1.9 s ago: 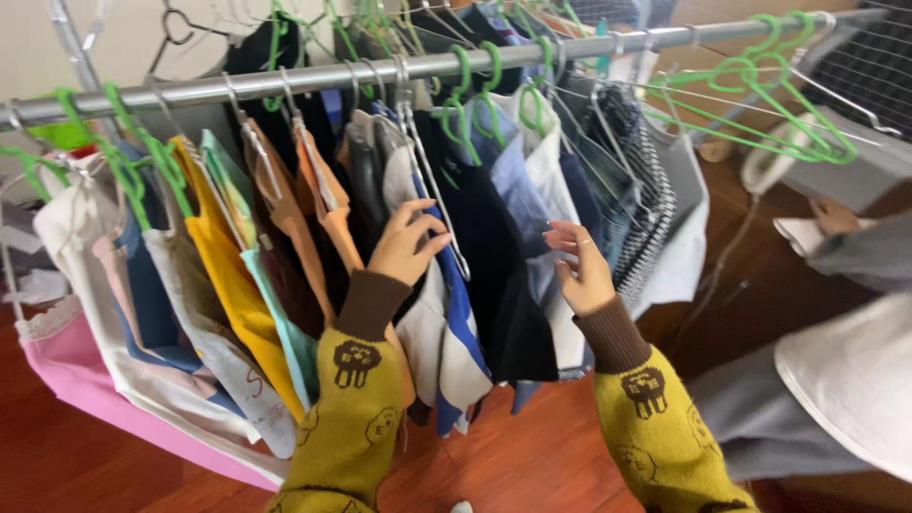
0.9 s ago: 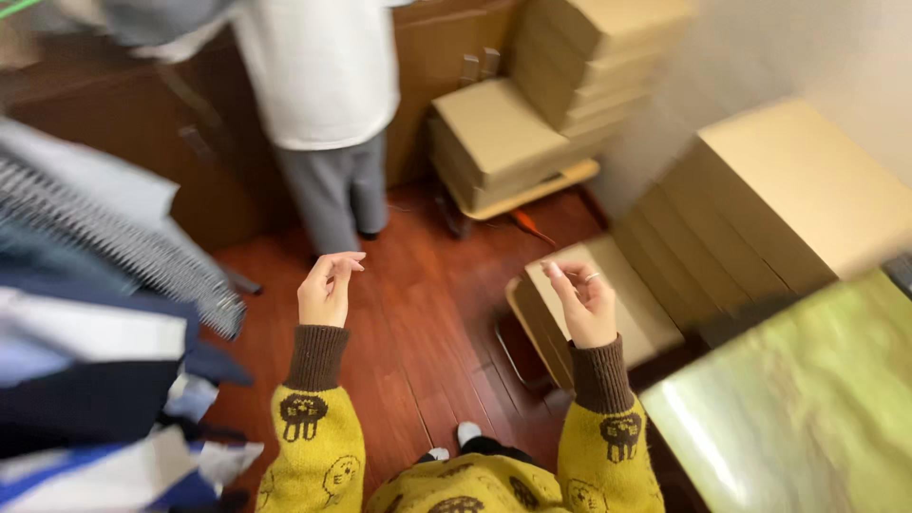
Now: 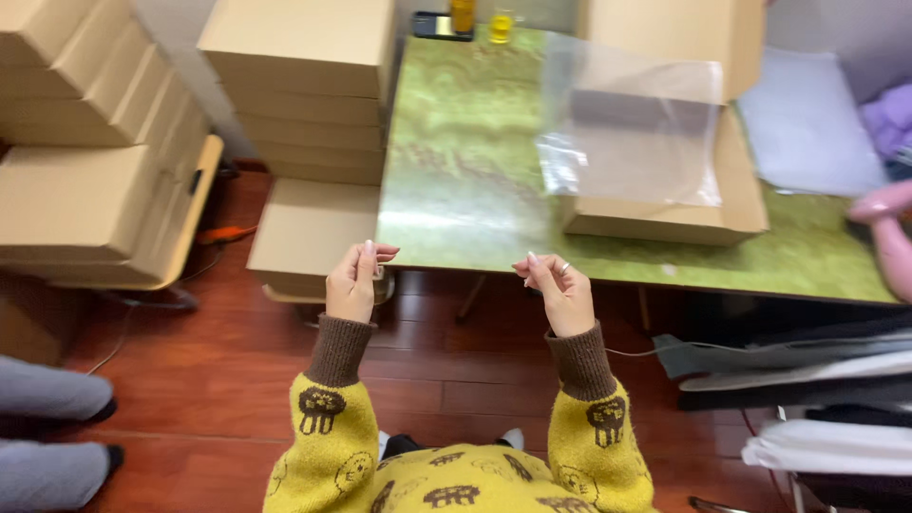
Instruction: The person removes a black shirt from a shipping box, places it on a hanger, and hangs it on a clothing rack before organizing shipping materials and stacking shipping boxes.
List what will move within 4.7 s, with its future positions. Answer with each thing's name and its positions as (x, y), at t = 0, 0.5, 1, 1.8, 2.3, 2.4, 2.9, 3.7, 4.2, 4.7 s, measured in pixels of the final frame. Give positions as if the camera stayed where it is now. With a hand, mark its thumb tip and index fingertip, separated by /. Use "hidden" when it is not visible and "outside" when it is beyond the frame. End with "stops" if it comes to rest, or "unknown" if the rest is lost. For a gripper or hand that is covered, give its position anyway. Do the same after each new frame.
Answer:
clear plastic zip bag: (630, 123) (630, 123) (630, 123) (601, 134) (600, 125) (596, 124) (607, 100) (575, 238) (638, 273) (695, 311)
left hand: (366, 242)/(386, 269) (567, 220)/(567, 252) (575, 171)/(575, 193) (542, 168)/(513, 156) (528, 134)/(525, 137) (522, 134)/(523, 139) (508, 131)/(507, 134) (494, 386)/(484, 395) (602, 331)/(596, 325) (697, 267)/(696, 255)
right hand: (530, 257)/(529, 284) (731, 262)/(718, 288) (736, 214)/(727, 229) (689, 200)/(711, 195) (679, 205)/(689, 215) (681, 205)/(682, 212) (725, 137)/(719, 137) (684, 162)/(676, 162) (667, 220)/(668, 216) (692, 263)/(695, 250)

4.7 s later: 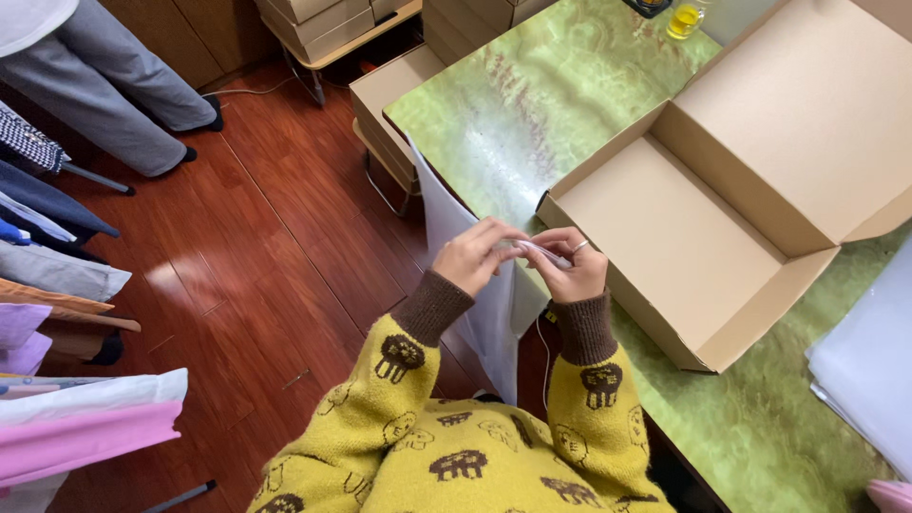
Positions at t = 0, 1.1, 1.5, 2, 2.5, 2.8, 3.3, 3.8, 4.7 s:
clear plastic zip bag: (477, 278) (555, 319) (557, 303) (576, 317) (622, 397) (675, 449) outside outside outside
left hand: (516, 247)/(526, 237) (591, 276)/(579, 279) (590, 263)/(582, 263) (594, 278)/(591, 271) (610, 270)/(603, 266) (658, 287)/(651, 279) (811, 333)/(795, 326) outside outside
right hand: (520, 245)/(532, 235) (596, 271)/(584, 287) (648, 273)/(619, 287) (699, 363)/(669, 361) outside outside outside outside outside

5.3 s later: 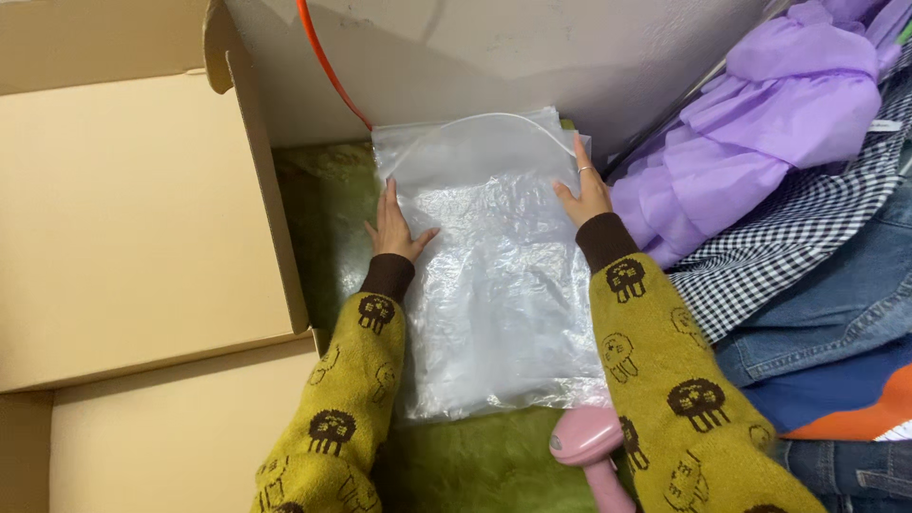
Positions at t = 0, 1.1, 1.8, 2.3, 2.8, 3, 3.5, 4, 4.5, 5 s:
brown cardboard shipping box: (150, 313) (150, 313) (150, 313) (150, 313) (150, 313) (150, 313) (179, 347) (123, 369) outside outside
left hand: (438, 228)/(390, 178) (439, 237)/(388, 189) (308, 416)/(264, 390) outside outside outside outside outside outside outside
right hand: (556, 186)/(578, 136) (604, 209)/(600, 187) (696, 430)/(684, 413) (539, 425)/(543, 405) (344, 318)/(363, 291) (287, 303)/(314, 271) (235, 261)/(284, 232) (172, 297)/(229, 247) outside/(78, 341) outside

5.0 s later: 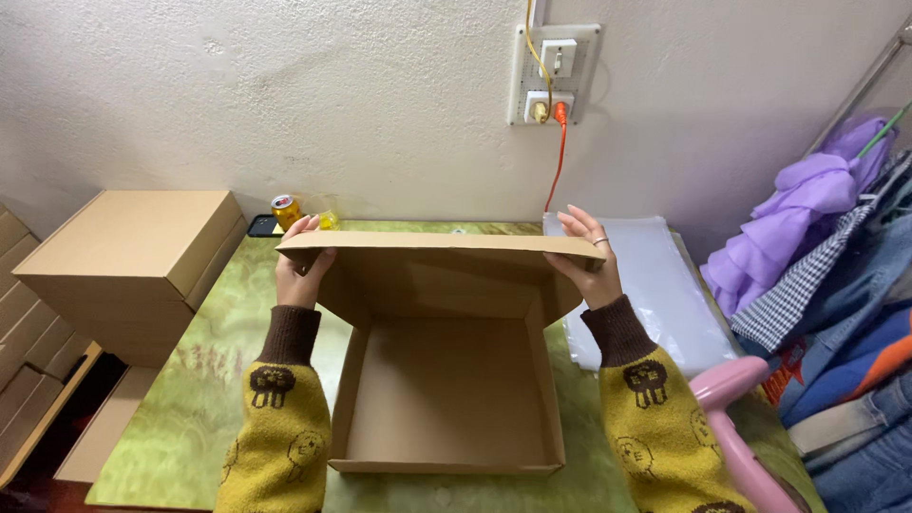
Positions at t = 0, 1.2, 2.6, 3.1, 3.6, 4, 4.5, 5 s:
brown cardboard shipping box: (445, 342) (455, 374) (454, 379) (454, 369) (452, 363) (453, 357) (446, 355) (346, 369)
left hand: (336, 249)/(307, 220) (339, 428)/(341, 426) (355, 464)/(367, 452) (370, 467)/(372, 461) (373, 466)/(369, 469) (375, 460)/(368, 446) (347, 428)/(331, 428) (226, 464)/(223, 465)
right hand: (543, 261)/(572, 209) (559, 418)/(563, 424) (538, 457)/(533, 446) (562, 492)/(584, 447) (548, 463)/(553, 416) (540, 454)/(558, 417) (552, 399)/(566, 400) (431, 399)/(446, 392)

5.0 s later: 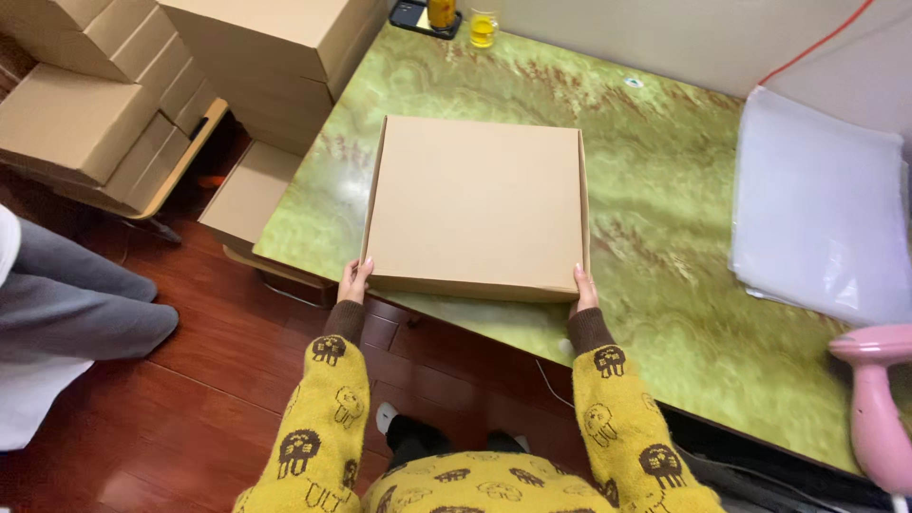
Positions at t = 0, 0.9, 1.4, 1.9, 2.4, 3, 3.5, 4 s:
brown cardboard shipping box: (479, 207) (352, 179) (282, 98) (233, 40) outside outside outside outside
left hand: (373, 260)/(363, 259) (263, 243)/(262, 240) (183, 175)/(184, 172) (144, 118)/(147, 116) (122, 56)/(132, 60) outside outside outside
right hand: (575, 264)/(582, 261) (468, 229)/(480, 218) (413, 183)/(423, 171) (373, 122)/(386, 111) (328, 79)/(348, 73) (311, 38)/(333, 39) (327, 20)/(350, 24) (335, 10)/(356, 13)

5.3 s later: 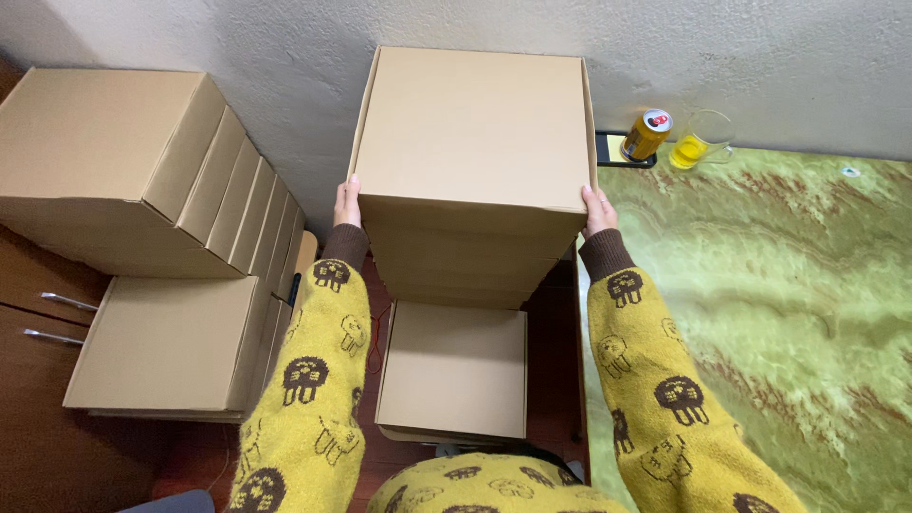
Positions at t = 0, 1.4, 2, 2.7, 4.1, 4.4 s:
brown cardboard shipping box: (475, 134) (472, 155) (472, 155) (472, 155) hidden hidden
left hand: (357, 173)/(357, 178) (327, 240)/(339, 241) (322, 343)/(337, 332) (320, 475)/(333, 461) (378, 399)/(384, 399) (386, 393)/(384, 390)
right hand: (580, 183)/(588, 179) (620, 246)/(617, 244) (640, 341)/(619, 331) (615, 438)/(595, 426) (506, 407)/(506, 404) (501, 401)/(505, 396)

